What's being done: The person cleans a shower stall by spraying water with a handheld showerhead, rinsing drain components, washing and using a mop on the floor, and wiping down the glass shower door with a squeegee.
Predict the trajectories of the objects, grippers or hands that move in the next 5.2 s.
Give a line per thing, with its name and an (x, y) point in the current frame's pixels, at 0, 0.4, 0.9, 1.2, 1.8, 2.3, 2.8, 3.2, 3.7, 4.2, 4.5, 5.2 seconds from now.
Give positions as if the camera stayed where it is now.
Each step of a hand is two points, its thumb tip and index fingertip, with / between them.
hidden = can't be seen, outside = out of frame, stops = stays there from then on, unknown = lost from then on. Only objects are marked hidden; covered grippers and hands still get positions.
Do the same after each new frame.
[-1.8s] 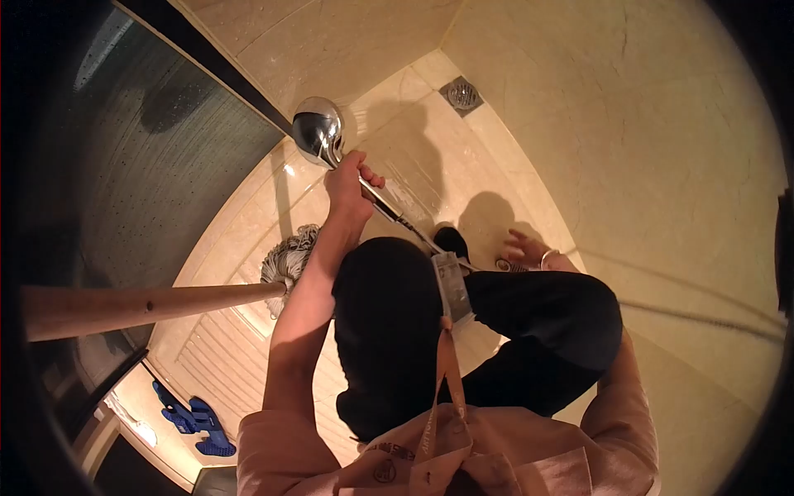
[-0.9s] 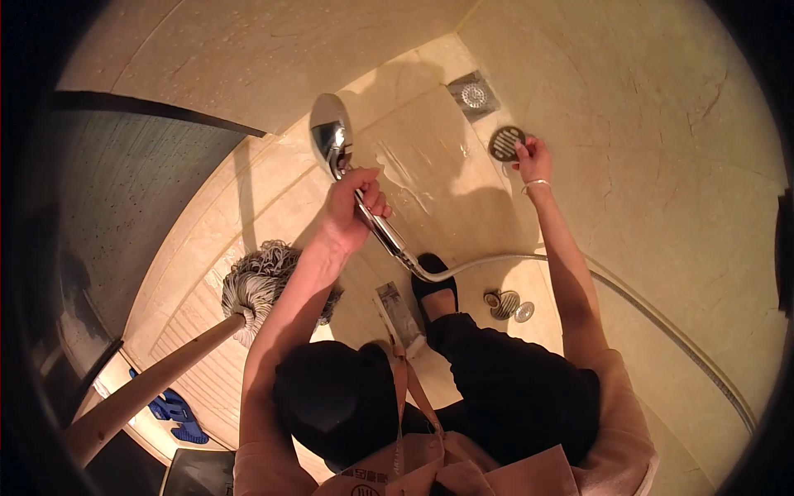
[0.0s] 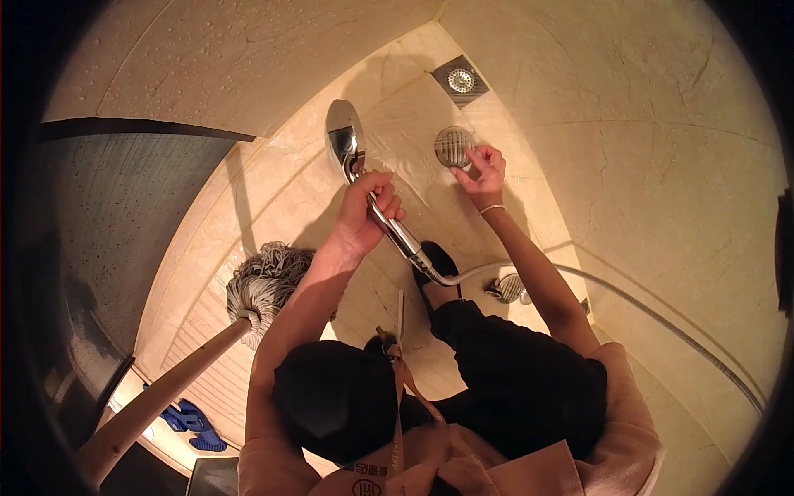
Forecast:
chrome handheld showerhead: (351, 159) (330, 166) (371, 161) (340, 156) (296, 192) (365, 180) (384, 191) (384, 180) (375, 180) (377, 182) (374, 180) (362, 181)
round slotted metal drain cover: (454, 146) (456, 144) (447, 163) stops
small perforated drain strainer: (460, 81) (460, 81) (460, 81) (460, 81) (456, 80) (500, 131) (592, 265) stops
left hand: (388, 174)/(375, 191) (367, 175)/(355, 191) (400, 184)/(384, 199) (377, 174)/(367, 188) (332, 192)/(326, 208) (396, 200)/(383, 216) (421, 211)/(407, 224) (420, 197)/(405, 212) (412, 198)/(396, 211) (410, 200)/(394, 212) (408, 199)/(391, 212) (396, 195)/(383, 212)
right hand: (455, 170)/(468, 147) (465, 133)/(470, 126) (513, 129)/(518, 127) (493, 135)/(497, 118) (463, 83)/(467, 80) (503, 140)/(505, 127) (521, 300)/(524, 271) (526, 427)/(526, 422) (536, 459)/(543, 433) (519, 463)/(541, 430) (537, 464)/(547, 428) (523, 452)/(542, 424)

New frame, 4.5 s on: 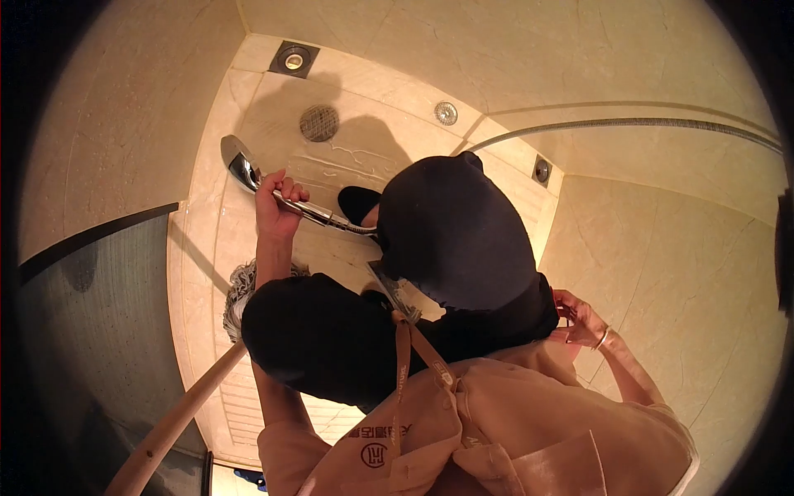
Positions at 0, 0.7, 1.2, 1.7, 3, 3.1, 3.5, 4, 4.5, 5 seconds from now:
chrome handheld showerhead: (248, 175) (243, 181) (210, 213) (238, 166) (313, 106) (318, 105) (294, 111) (274, 123) (222, 161) (196, 191)
small perforated drain strainer: (445, 113) (445, 113) (445, 113) (445, 113) (407, 101) (407, 99) (397, 100) (365, 95) (371, 133) (371, 133)
left hand: (282, 171)/(274, 188) (273, 174)/(271, 192) (234, 190)/(238, 205) (270, 161)/(262, 176) (342, 118)/(329, 132) (346, 122)/(333, 136) (331, 116)/(319, 131) (308, 124)/(300, 139) (252, 145)/(251, 158) (222, 170)/(225, 180)
right hand: (553, 335)/(546, 294) (537, 329)/(539, 292) (538, 334)/(540, 295) (547, 305)/(530, 283) (411, 95)/(416, 90) (413, 90)/(413, 89) (403, 100)/(401, 87) (374, 98)/(365, 86) (302, 64)/(300, 60) (300, 60)/(309, 56)

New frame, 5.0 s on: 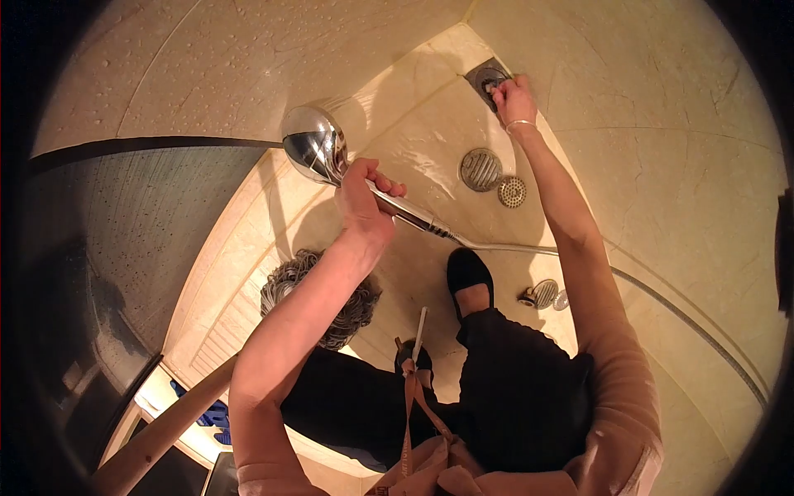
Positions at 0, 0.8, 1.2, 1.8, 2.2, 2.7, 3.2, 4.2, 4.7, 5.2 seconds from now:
chrome handheld showerhead: (329, 162) (403, 152) (419, 159) (338, 156) (417, 157) (513, 192) (707, 431) hidden hidden hidden
brass drain trap insert: (494, 89) (520, 124) (514, 130) (502, 245) (525, 298) (552, 376) (570, 451) stops
left hand: (373, 160)/(370, 174) (442, 171)/(426, 185) (453, 183)/(435, 198) (390, 163)/(383, 177) (447, 184)/(436, 193) (568, 239)/(555, 243) unknown
right hand: (493, 90)/(503, 92) (511, 134)/(534, 103) (509, 139)/(524, 110) (500, 228)/(509, 206) (471, 116)/(442, 106) (530, 287)/(545, 232) (656, 490)/(652, 487) unknown

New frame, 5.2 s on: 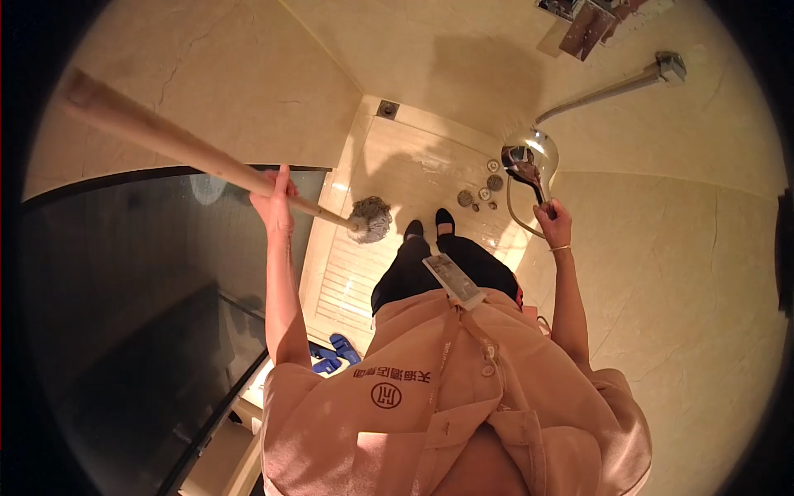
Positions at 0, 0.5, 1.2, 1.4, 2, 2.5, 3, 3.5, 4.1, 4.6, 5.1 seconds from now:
chrome handheld showerhead: (533, 170) (541, 169) (549, 176) (550, 168) (553, 174) (550, 174) (550, 172) (559, 181) (556, 178) (566, 179) (564, 176)
string mop with wooden handle: (313, 210) (327, 190) (369, 102) (405, 87) (410, 69) (416, 75) (429, 90) (410, 72) (436, 57) (417, 82) (393, 63)
left hand: (284, 166)/(283, 181) (134, 327)/(203, 300) (231, 9)/(235, 45) outside/(362, 16) unknown
right hand: (536, 207)/(543, 212) (533, 211)/(541, 215) (535, 220)/(543, 230) (536, 208)/(541, 216) (538, 214)/(541, 210) (541, 214)/(544, 217) (535, 213)/(538, 216) (537, 218)/(539, 216) (539, 219)/(541, 223) (544, 223)/(547, 218) (545, 221)/(546, 215)

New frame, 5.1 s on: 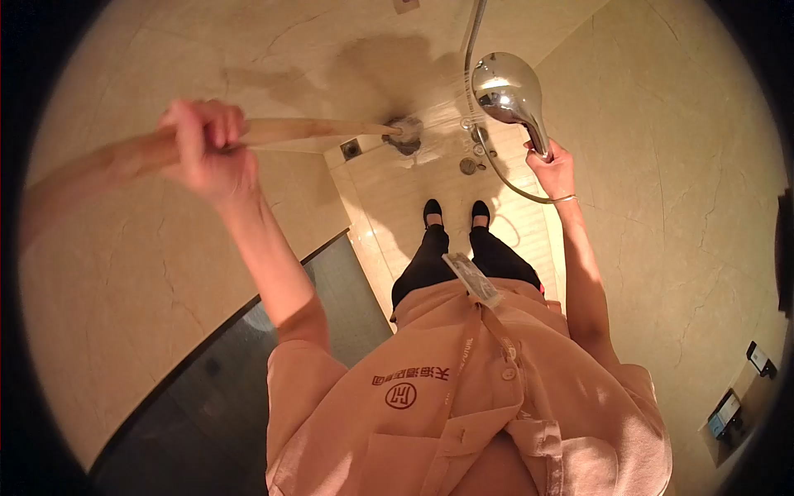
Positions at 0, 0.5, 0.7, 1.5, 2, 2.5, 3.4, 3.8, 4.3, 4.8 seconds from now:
string mop with wooden handle: (313, 128) (353, 126) (345, 108) (333, 110) (353, 105) (343, 110) (349, 129) (359, 119) (351, 109) (328, 156)
left hand: (200, 102)/(215, 131) (307, 100)/(305, 125) (271, 61)/(265, 97) (233, 53)/(238, 79) (272, 90)/(267, 119) (283, 75)/(278, 102) (315, 115)/(312, 137) (296, 90)/(299, 117) outside/(210, 55) (234, 152)/(247, 159)

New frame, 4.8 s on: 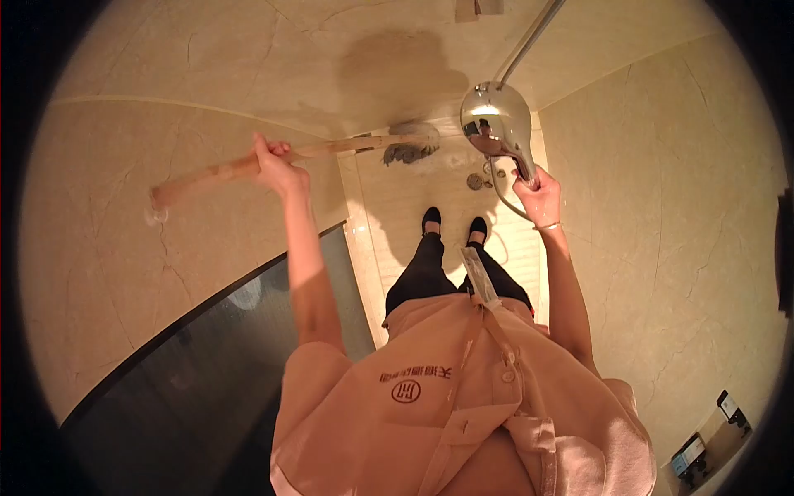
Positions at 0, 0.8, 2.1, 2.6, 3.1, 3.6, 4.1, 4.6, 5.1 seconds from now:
chrome handheld showerhead: (504, 131) (507, 134) (510, 139) (511, 136) (509, 136) (512, 139) (517, 138) (517, 143) (527, 151)
string mop with wooden handle: (336, 146) (318, 119) (347, 118) (292, 175) (270, 221) (310, 159) (364, 104) (372, 113) (375, 120)
left hand: (259, 127)/(269, 135) (282, 61)/(271, 84) (323, 76)/(315, 93) (85, 73)/(101, 103) (158, 236)/(167, 228) (215, 112)/(218, 142) (343, 67)/(329, 86) (344, 77)/(331, 94) (279, 78)/(291, 85)
right hand: (518, 180)/(518, 176) (520, 186)/(519, 179) (529, 186)/(535, 187) (526, 192)/(525, 184) (524, 193)/(522, 184) (522, 193)/(523, 187) (528, 190)/(531, 189) (533, 193)/(541, 197) (542, 201)/(548, 203)

